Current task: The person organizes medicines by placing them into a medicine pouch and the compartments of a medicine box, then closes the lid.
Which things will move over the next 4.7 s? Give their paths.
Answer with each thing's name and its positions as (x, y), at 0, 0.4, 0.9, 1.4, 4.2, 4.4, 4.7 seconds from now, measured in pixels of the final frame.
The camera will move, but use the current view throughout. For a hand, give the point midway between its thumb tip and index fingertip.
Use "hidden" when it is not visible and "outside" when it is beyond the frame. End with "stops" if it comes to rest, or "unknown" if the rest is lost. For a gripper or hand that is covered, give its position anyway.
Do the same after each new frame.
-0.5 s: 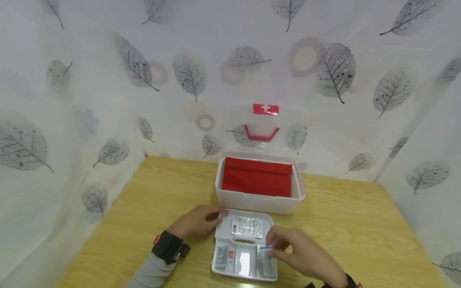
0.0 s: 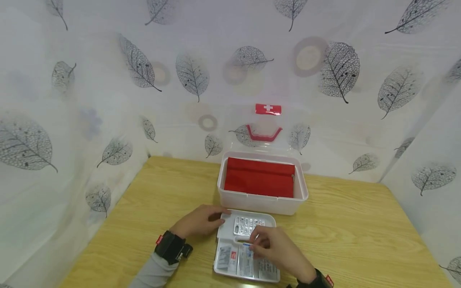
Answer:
small blue and white medicine packet: hidden hidden hidden hidden hidden (324, 268) (305, 262)

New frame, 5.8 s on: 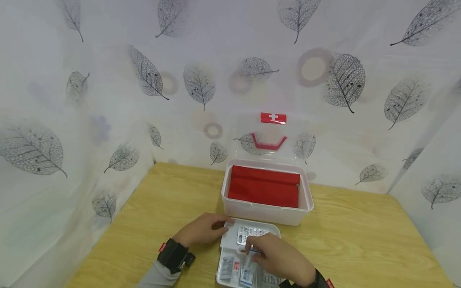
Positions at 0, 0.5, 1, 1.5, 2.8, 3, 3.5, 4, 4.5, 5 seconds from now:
small blue and white medicine packet: (249, 269) (249, 268) (253, 269) (292, 175) stops
white compartment tray: (251, 253) (251, 253) (251, 253) (251, 253) (249, 267) (249, 244) (245, 168) (254, 173) (255, 177) (255, 177)
left hand: (231, 228) (231, 228) (232, 228) (232, 227) (209, 268) (202, 256) (222, 192) (234, 193) (235, 198) (234, 199)
right hand: (248, 258) (244, 261) (247, 256) (260, 239) (297, 214) stops

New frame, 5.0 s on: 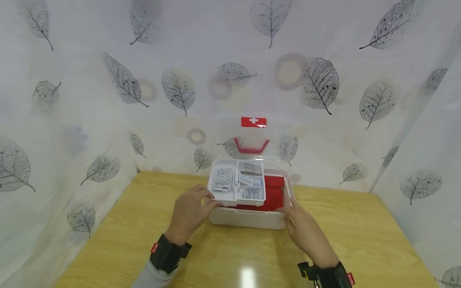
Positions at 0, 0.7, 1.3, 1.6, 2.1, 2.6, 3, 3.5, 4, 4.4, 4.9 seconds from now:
white compartment tray: (237, 182) (236, 181) (236, 185) (236, 184) (234, 186) (233, 187) (234, 187) (234, 187) (234, 188) (227, 219) (227, 219)
left hand: (216, 205) (215, 203) (216, 205) (216, 205) (215, 205) (216, 206) (216, 202) (214, 200) (212, 199) (205, 185) (212, 171)
right hand: (281, 215) (281, 214) (280, 214) (279, 214) (279, 213) (279, 213) (279, 213) (280, 210) (289, 201) (291, 199) (290, 186)

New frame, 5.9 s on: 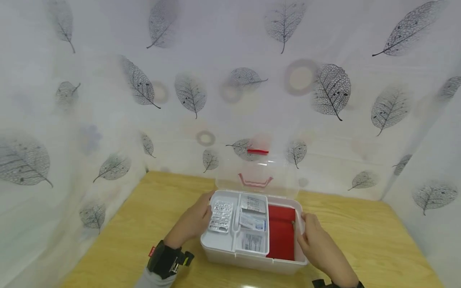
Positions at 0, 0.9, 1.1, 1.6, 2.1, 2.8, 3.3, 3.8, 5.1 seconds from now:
first aid box with clear lid and red handle: (254, 232) (245, 228) (246, 227) (246, 227) (245, 226) (245, 225) (243, 225) (245, 227) (249, 229)
left hand: (212, 197) (209, 187) (211, 185) (212, 186) (211, 183) (209, 185) (212, 188) (207, 218) (231, 237)
right hand: (299, 224) (289, 205) (289, 205) (289, 204) (289, 202) (297, 196) unknown

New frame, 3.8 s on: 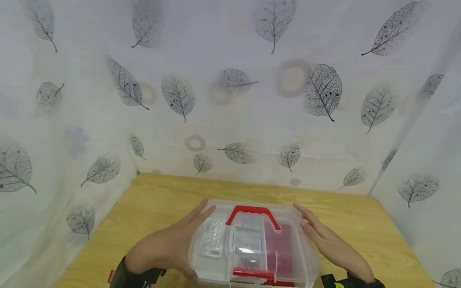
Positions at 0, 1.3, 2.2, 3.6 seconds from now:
first aid box with clear lid and red handle: (253, 246) (255, 246) (254, 247) (247, 213)
left hand: (208, 241) (238, 259) (248, 266) (243, 221)

